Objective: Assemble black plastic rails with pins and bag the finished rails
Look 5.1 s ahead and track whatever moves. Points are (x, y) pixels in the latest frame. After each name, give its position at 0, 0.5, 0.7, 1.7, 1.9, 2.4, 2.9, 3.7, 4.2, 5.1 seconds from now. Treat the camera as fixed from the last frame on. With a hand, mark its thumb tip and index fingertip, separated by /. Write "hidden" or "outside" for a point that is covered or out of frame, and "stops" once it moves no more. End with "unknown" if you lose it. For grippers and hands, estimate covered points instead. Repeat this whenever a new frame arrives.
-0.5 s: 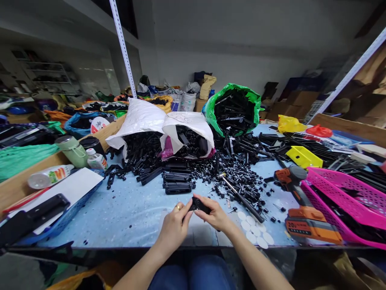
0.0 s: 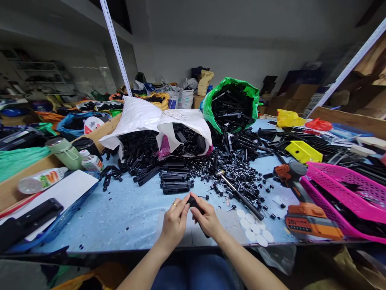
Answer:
wide black plastic rail: (198, 213) (191, 224) (186, 218) (179, 222) (181, 221) (186, 218) (186, 218) (190, 219) (189, 216) (176, 209)
long black plastic arm: hidden hidden hidden (203, 227) (211, 224) (211, 224) (211, 224) (210, 224) (208, 220) (201, 216)
left hand: (187, 205)/(192, 194) (182, 221)/(196, 214) (182, 218)/(189, 210) (202, 237)/(197, 221) (210, 206)/(211, 197) (166, 209)/(167, 207) (170, 213)/(171, 212) (192, 229)/(196, 215) (191, 210)/(187, 213) (174, 217)/(182, 207)
right hand: (191, 209)/(188, 192) (217, 161)/(211, 161) (217, 165)/(213, 165) (207, 230)/(211, 226) (213, 198)/(213, 197) (208, 201)/(204, 200) (206, 214)/(202, 221) (206, 229)/(200, 214) (204, 223)/(213, 219) (237, 191)/(238, 196)

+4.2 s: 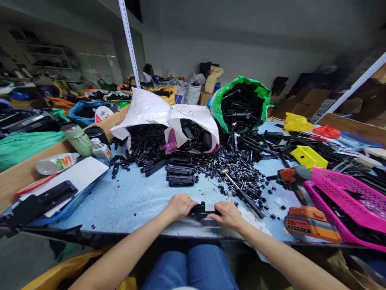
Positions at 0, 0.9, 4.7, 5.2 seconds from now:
wide black plastic rail: (193, 208) (180, 201) (180, 190) (180, 190)
wide black plastic rail: hidden hidden (200, 154) (206, 213)
left hand: (195, 202)/(191, 205) (179, 207)/(186, 199) (144, 168)/(141, 165) (131, 182)/(128, 182)
right hand: (207, 215)/(215, 213) (240, 188)/(241, 194) (200, 157)/(201, 158) (218, 199)/(214, 192)

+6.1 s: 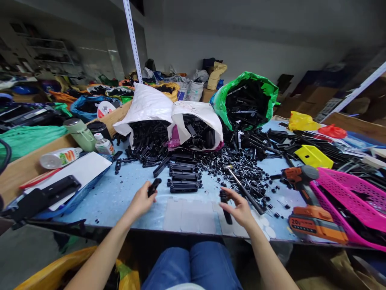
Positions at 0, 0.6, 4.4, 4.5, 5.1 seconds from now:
wide black plastic rail: (226, 207) (207, 207) hidden (197, 217) (187, 211)
short black plastic link: (154, 187) (194, 199) hidden hidden hidden
long black plastic arm: hidden hidden (249, 157) (250, 162) (228, 213)
left hand: (156, 193)/(154, 190) (191, 203)/(195, 192) unknown
right hand: (216, 205)/(215, 191) (199, 200)/(194, 187) (251, 164)/(251, 160) (248, 167)/(248, 165) (225, 212)/(229, 212)

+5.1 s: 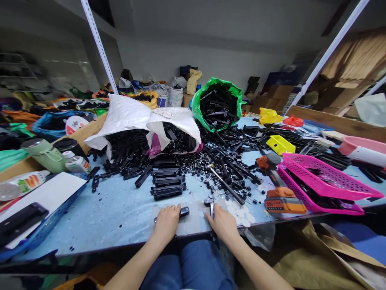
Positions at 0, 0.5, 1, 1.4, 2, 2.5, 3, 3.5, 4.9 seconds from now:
wide black plastic rail: (173, 215) (174, 216) (172, 218) (171, 215) (171, 216) (172, 217) (186, 213) (186, 213) (183, 217)
long black plastic arm: (212, 209) (204, 228) (198, 222) (196, 219) (194, 215) (197, 217) (208, 219) (208, 219) (204, 221)
left hand: (173, 213)/(179, 207) (186, 216)/(189, 210) (193, 230)/(188, 211) (188, 225)/(186, 207) (189, 221)/(186, 209) (194, 228)/(188, 213) (202, 179)/(206, 180) (168, 204)/(167, 209) (191, 212)/(184, 214)
right hand: (209, 209)/(213, 208) (204, 232)/(209, 224) (199, 225)/(202, 221) (196, 222)/(199, 218) (196, 218)/(198, 212) (199, 220)/(202, 213) (211, 192)/(211, 191) (202, 205)/(200, 208) (203, 225)/(211, 219)

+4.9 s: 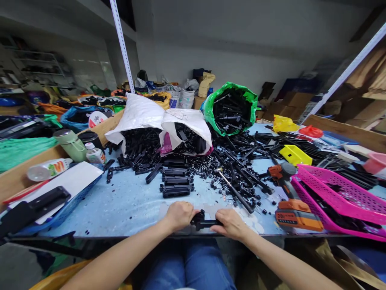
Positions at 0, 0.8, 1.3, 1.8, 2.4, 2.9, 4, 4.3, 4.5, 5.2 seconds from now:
wide black plastic rail: (191, 216) (182, 209) (177, 205) (176, 202) stops
wide black plastic rail: hidden hidden hidden (200, 146) (212, 211) (207, 213) (195, 220) (192, 220) (190, 220) (180, 216)
short black plastic link: hidden hidden hidden hidden (163, 196) (190, 204) (187, 208) hidden hidden hidden
long black plastic arm: hidden hidden hidden hidden hidden hidden hidden hidden (240, 179) (215, 218)
left hand: (199, 212)/(191, 214) (178, 282)/(199, 277) (187, 214)/(186, 201) (139, 171)/(141, 167) (162, 199)/(164, 193) (188, 206)/(192, 197) (185, 211)/(188, 201) unknown
right hand: (210, 226)/(218, 222) (216, 273)/(195, 263) (191, 160)/(189, 156) (198, 151)/(201, 149) (224, 210)/(219, 202) (204, 197)/(200, 191) (190, 212)/(185, 198) (201, 197)/(195, 187) (235, 173)/(226, 169) (218, 219)/(218, 214)

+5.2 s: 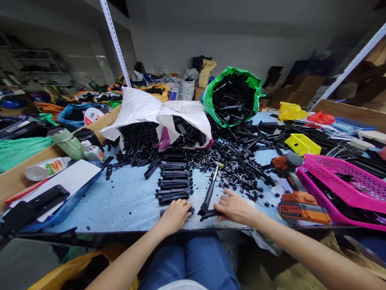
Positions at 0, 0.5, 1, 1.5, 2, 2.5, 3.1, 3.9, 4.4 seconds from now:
small hammer with black handle: (210, 188) (210, 188) (212, 185) (238, 177) (241, 179) stops
wide black plastic rail: (177, 212) (176, 212) (177, 214) (180, 214) (180, 214) (180, 214) (175, 216) stops
long black plastic arm: (212, 213) (202, 221) (204, 219) (208, 221) stops
left hand: (189, 213)/(192, 208) (197, 236)/(192, 211) (198, 229)/(194, 213) (208, 179)/(213, 180) (176, 192)/(172, 197) (165, 206)/(160, 212) (165, 208)/(163, 207) (174, 226)/(172, 233) (172, 226)/(170, 232)
right hand: (216, 214)/(217, 209) (203, 227)/(207, 221) (202, 204)/(209, 198) (243, 187)/(241, 182) (205, 199)/(205, 200) (198, 211)/(195, 214) (172, 221)/(166, 211) (166, 218)/(159, 210) (166, 218)/(163, 210)

